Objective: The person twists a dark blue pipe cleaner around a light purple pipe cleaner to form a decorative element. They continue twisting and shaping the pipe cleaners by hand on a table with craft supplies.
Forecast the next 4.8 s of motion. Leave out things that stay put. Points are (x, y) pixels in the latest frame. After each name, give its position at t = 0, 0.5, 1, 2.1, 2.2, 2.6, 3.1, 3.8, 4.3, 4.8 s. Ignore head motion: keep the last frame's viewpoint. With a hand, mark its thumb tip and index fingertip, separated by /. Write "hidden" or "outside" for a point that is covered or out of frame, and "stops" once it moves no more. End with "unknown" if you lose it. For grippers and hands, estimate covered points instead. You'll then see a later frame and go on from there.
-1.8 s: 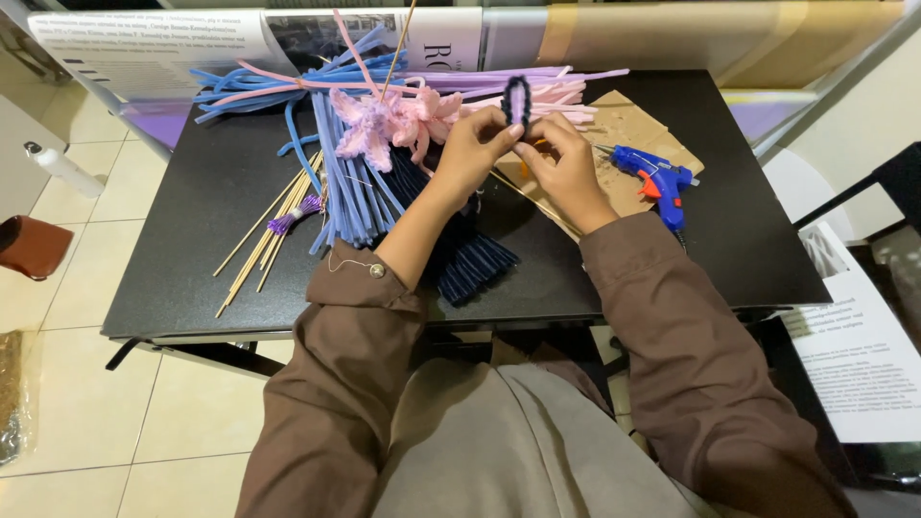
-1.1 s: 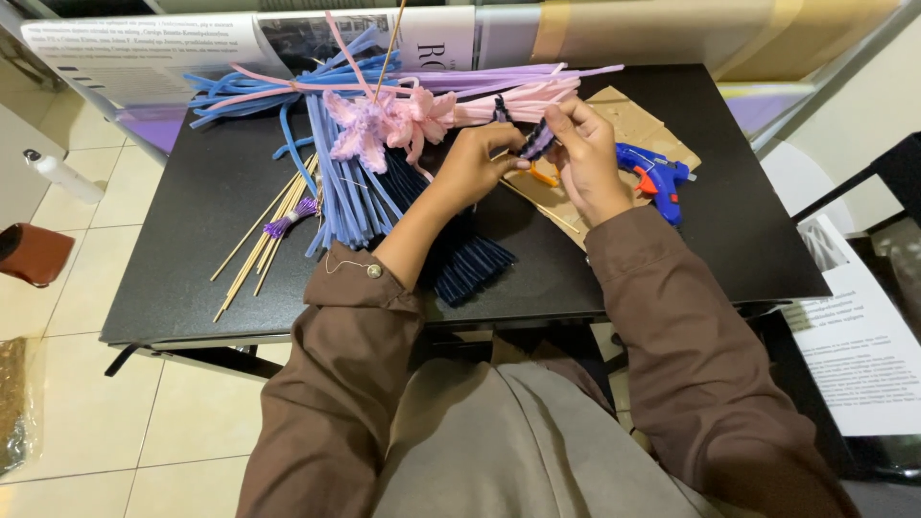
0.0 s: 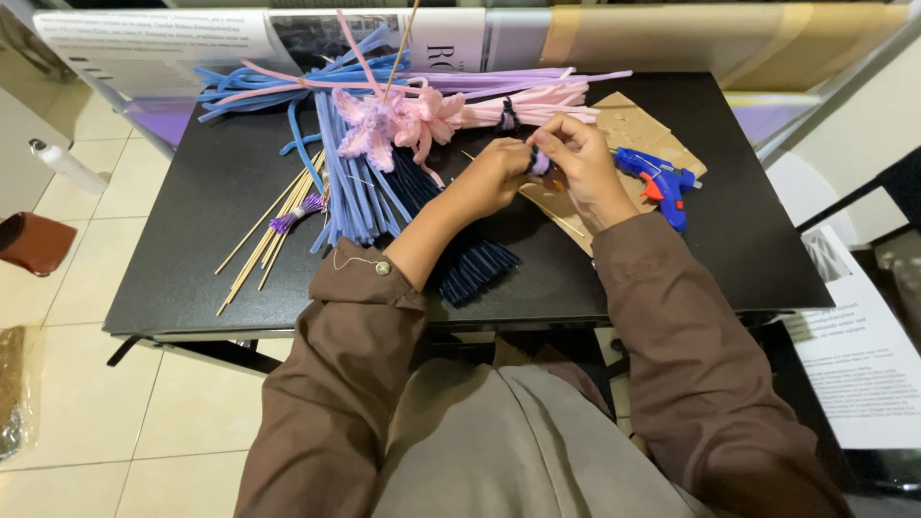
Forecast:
purple pipe cleaner petal with dark blue edge: (540, 161) (539, 140) (536, 143) (533, 125) (532, 123) (526, 136) (528, 130) (526, 130) (535, 115) (548, 112)
left hand: (550, 181)/(537, 184) (543, 160)/(541, 168) (526, 150)/(528, 157) (531, 147)/(530, 144) (532, 150)/(514, 156) (535, 153)/(528, 157) (525, 150)/(525, 149) (527, 140)/(512, 145) (534, 142)/(524, 136) (498, 151)/(496, 136)
right hand: (533, 129)/(531, 139) (545, 121)/(535, 122) (544, 127)/(538, 127) (544, 124)/(541, 98) (536, 130)/(533, 94) (524, 133)/(520, 105) (533, 128)/(530, 101) (531, 131)/(525, 110) (544, 128)/(540, 85) (554, 119)/(550, 87)

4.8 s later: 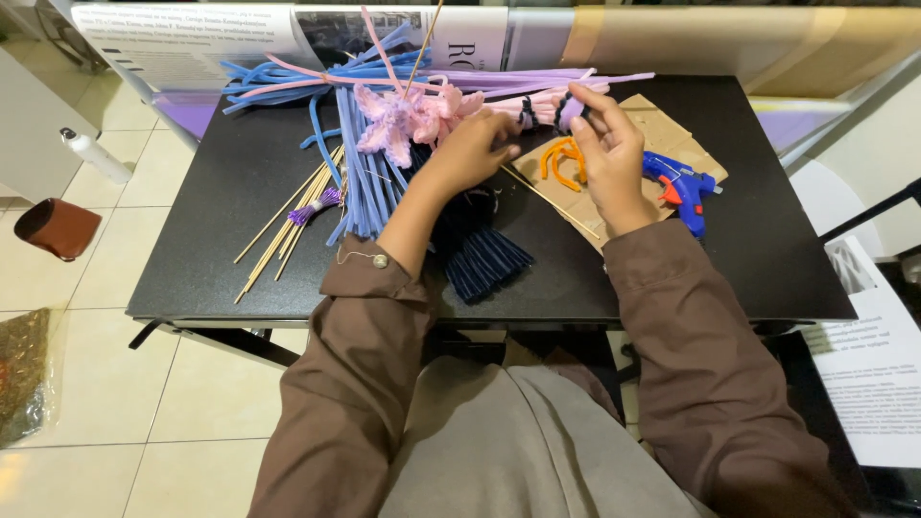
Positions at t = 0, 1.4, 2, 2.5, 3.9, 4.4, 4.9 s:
purple pipe cleaner petal with dark blue edge: (570, 112) (547, 121) (543, 125) (563, 108) (570, 120) (576, 126) (576, 127)
purple pipe cleaner petal with dark blue edge: hidden (497, 113) (522, 120) (533, 100) (542, 111) (548, 117) (550, 121)
left hand: (517, 151)/(516, 136) (507, 106)/(493, 86) (526, 109)/(528, 89) (536, 112)/(514, 67) (554, 140)/(549, 121) (554, 152)/(543, 143) (559, 154)/(543, 149)
right hand: (575, 119)/(572, 87) (547, 141)/(539, 109) (549, 139)/(552, 108) (567, 128)/(581, 92) (569, 127)/(586, 88) (571, 128)/(574, 105) (574, 124)/(576, 109)

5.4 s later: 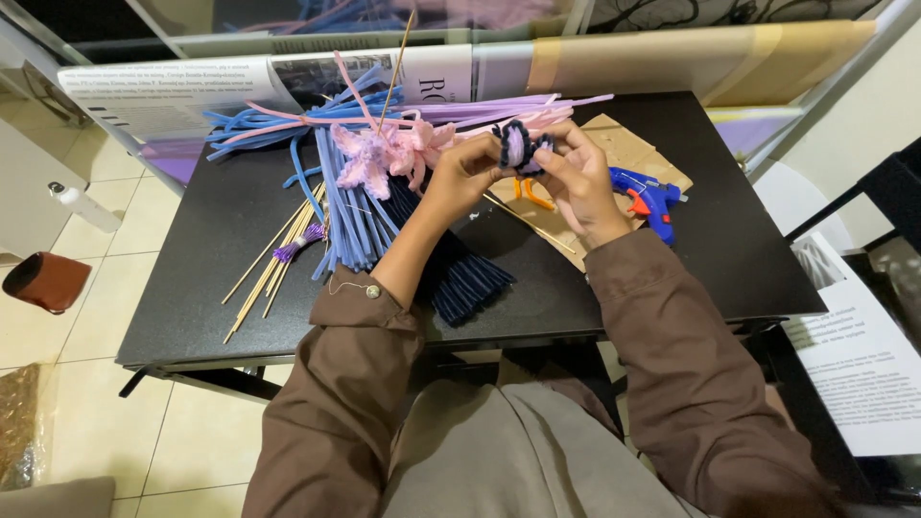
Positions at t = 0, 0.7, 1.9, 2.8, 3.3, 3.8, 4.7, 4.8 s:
purple pipe cleaner petal with dark blue edge: (537, 152) (526, 160) (519, 136) (535, 142) (530, 150) (530, 144) (527, 150) (519, 147)
purple pipe cleaner petal with dark blue edge: (514, 144) (512, 149) (493, 131) (505, 139) (508, 139) (505, 138) (491, 143) (489, 146)
left hand: (523, 172)/(510, 169) (507, 171)/(507, 166) (504, 157)/(484, 158) (529, 171)/(508, 162) (517, 169)/(494, 164) (516, 168)/(516, 151) (488, 158)/(475, 153) (483, 152)/(474, 155)

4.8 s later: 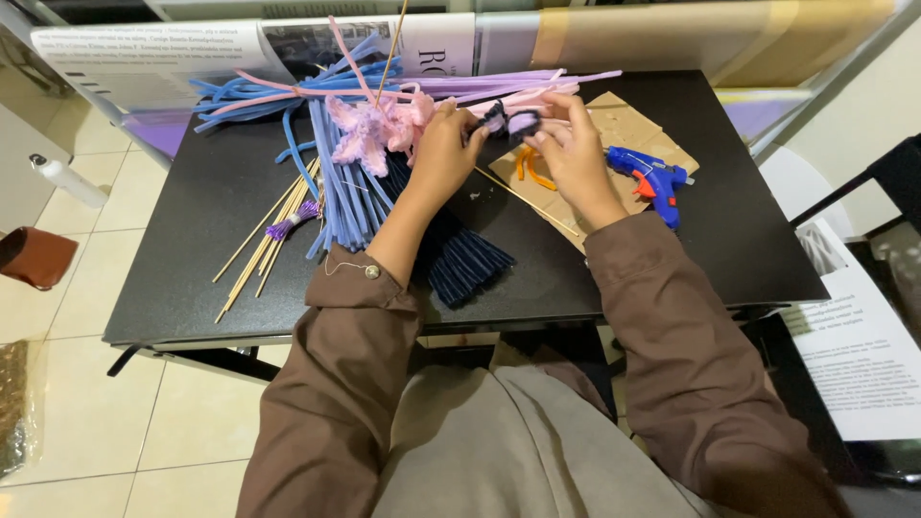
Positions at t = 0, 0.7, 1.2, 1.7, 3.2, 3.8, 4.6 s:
purple pipe cleaner petal with dark blue edge: (524, 124) (503, 185) (506, 189) (521, 166) (496, 174) (492, 169) (495, 159)
purple pipe cleaner petal with dark blue edge: (492, 122) (468, 184) (468, 184) (468, 184) (468, 184) (468, 184) hidden
purple pipe cleaner petal with dark blue edge: hidden (497, 116) (497, 111) (499, 127) (497, 131) (475, 141) (476, 131)
bundle of pink pipe cleaners: (530, 101) (530, 101) (534, 107) (549, 113) (534, 123) stops
long light purple pipe cleaner: (560, 82) (560, 82) (560, 82) (587, 77) (551, 96) stops
left hand: (485, 129)/(475, 132) (462, 131)/(490, 100) (497, 144)/(514, 126) (482, 127)/(506, 110) (494, 149)/(483, 139) (479, 167)/(471, 128) (487, 146)/(471, 113)
right hand: (540, 135)/(539, 100) (544, 134)/(540, 100) (508, 196)/(489, 177) (534, 161)/(523, 144) (525, 139)/(520, 111) (505, 183)/(495, 165) (514, 156)/(499, 140)

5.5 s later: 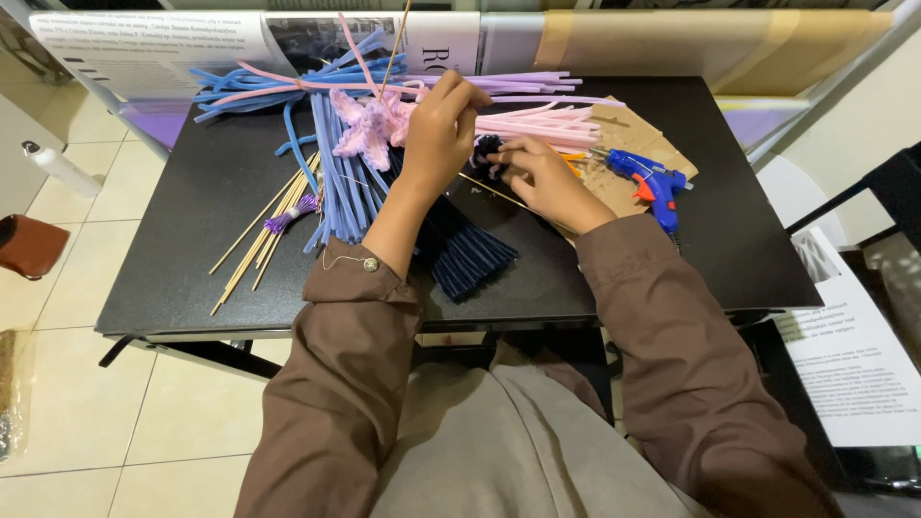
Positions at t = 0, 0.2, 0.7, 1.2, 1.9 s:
left hand: (465, 102)/(485, 104) (467, 103)/(485, 105) (464, 138)/(481, 115) (476, 166)/(483, 137) (469, 168)/(482, 135)
right hand: (510, 172)/(487, 157) (506, 167)/(494, 153) (519, 157)/(501, 141) (515, 164)/(502, 145) (629, 114)/(614, 91)

